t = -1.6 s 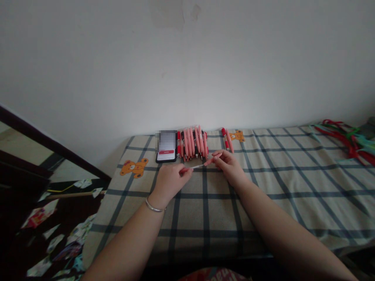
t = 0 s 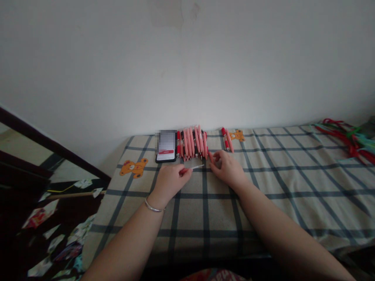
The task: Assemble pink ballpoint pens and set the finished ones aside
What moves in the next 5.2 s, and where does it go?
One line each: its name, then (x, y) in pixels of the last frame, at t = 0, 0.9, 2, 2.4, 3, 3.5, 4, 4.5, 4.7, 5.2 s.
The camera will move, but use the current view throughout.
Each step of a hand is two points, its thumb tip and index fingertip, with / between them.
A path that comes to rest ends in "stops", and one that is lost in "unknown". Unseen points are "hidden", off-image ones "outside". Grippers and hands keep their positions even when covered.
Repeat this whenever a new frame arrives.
white ink refill: (197, 167) (198, 168) (198, 168) (200, 169) (204, 165) (226, 166) (222, 163) (223, 165) (223, 166) hidden
left hand: (192, 170)/(184, 177) (193, 171)/(186, 178) (193, 171)/(186, 178) (194, 172)/(187, 179) (195, 173)/(187, 180) (195, 174)/(186, 181) (196, 173)/(187, 180) (196, 174)/(187, 181) (195, 171)/(188, 179) (186, 169)/(188, 166)
right hand: (212, 163)/(214, 159) (212, 165)/(210, 164) (218, 161)/(215, 157) (208, 171)/(203, 161) (210, 160)/(212, 162) (222, 150)/(224, 154) (216, 155)/(222, 152) (218, 156)/(219, 155) (219, 155)/(220, 156) (216, 157)/(214, 157)

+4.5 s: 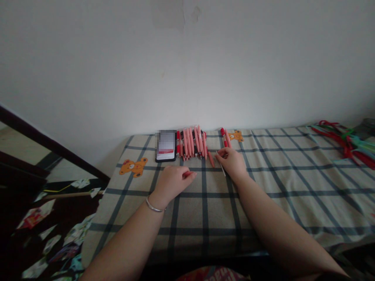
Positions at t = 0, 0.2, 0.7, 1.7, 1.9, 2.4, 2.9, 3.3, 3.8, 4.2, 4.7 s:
pink pen grip section: (186, 173) (187, 171) (187, 166) (190, 168) (187, 166) (187, 166) (184, 167) hidden hidden hidden hidden
left hand: (196, 173)/(187, 180) (195, 170)/(187, 178) (185, 169)/(188, 165) (192, 170)/(193, 167) (189, 168)/(191, 166) (187, 167)/(190, 165) (182, 172)/(187, 170) (189, 170)/(191, 165) (191, 175)/(194, 161) (190, 171)/(194, 166) (196, 176)/(196, 172)
right hand: (217, 156)/(218, 155) (218, 155)/(219, 156) (215, 157)/(213, 157) (202, 170)/(199, 168) (203, 168)/(200, 165) (202, 170)/(200, 167) (202, 170)/(201, 170) (203, 170)/(202, 168) (204, 170)/(202, 169) (204, 171)/(203, 171) (202, 171)/(201, 172)

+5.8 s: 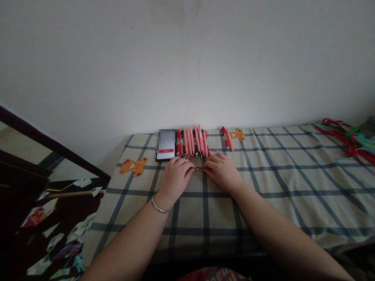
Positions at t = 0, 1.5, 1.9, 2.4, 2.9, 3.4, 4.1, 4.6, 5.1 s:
left hand: (193, 170)/(195, 170) (194, 169)/(196, 169) (195, 170)/(197, 169) (194, 170)/(195, 169) (195, 172)/(196, 171) (191, 171)/(191, 167) (187, 169)/(184, 170) (193, 168)/(191, 168) (196, 169)/(197, 169)
right hand: (204, 170)/(205, 169) (205, 168)/(204, 168) (201, 171)/(203, 170) (202, 171)/(201, 169) (201, 171)/(200, 169) (204, 167)/(203, 166) (205, 165)/(205, 164) (207, 163)/(206, 163) (207, 163)/(206, 162)

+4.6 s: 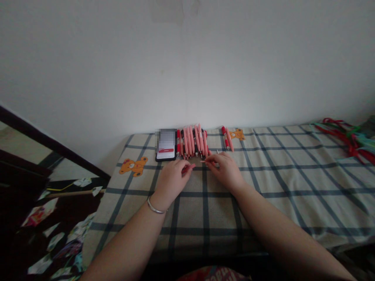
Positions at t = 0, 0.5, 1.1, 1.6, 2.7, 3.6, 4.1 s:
left hand: (192, 168)/(191, 168) (196, 168)/(197, 168) (198, 171)/(198, 170) (197, 173)/(198, 174) (187, 160)/(188, 161) (187, 170)/(195, 165) (187, 170)/(191, 170)
right hand: (207, 163)/(206, 163) (207, 162)/(206, 162) (204, 167)/(202, 165) (203, 170)/(197, 169) (217, 157)/(215, 155) (221, 159)/(221, 156) (221, 159)/(226, 163)

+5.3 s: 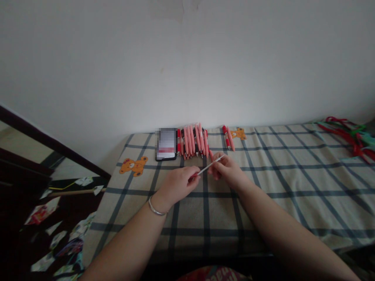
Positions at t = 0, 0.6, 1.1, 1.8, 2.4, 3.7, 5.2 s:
pink pen grip section: (192, 178) (190, 176) (190, 175) (191, 177) (186, 171) stops
white ink refill: (210, 165) (206, 169) (204, 170) (202, 172) (199, 164) (198, 164) (200, 166)
left hand: (198, 179)/(199, 177) (197, 174)/(196, 179) (196, 173)/(194, 177) (198, 177)/(197, 177) (192, 170)/(189, 176) (192, 170)/(187, 177) (193, 172)/(190, 179)
right hand: (210, 163)/(214, 163) (203, 173)/(207, 170) (204, 171)/(207, 169) (204, 173)/(207, 175) (211, 164)/(207, 158) (217, 159)/(213, 156) (209, 163)/(207, 162)

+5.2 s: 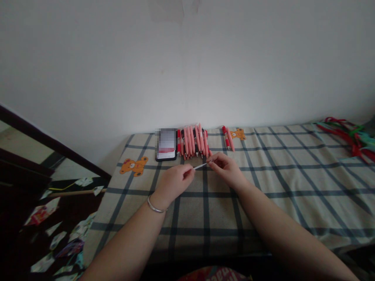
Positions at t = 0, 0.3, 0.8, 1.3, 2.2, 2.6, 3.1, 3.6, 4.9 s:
pink pen barrel: (211, 155) (211, 155) (211, 155) (214, 146) (211, 152) stops
right hand: (209, 163)/(207, 162) (207, 168)/(204, 168) (212, 165)/(207, 158) (212, 164)/(211, 162) (216, 164)/(211, 158) (219, 163)/(215, 162) (214, 163)/(209, 162) (211, 166)/(207, 164) (204, 171)/(197, 168)

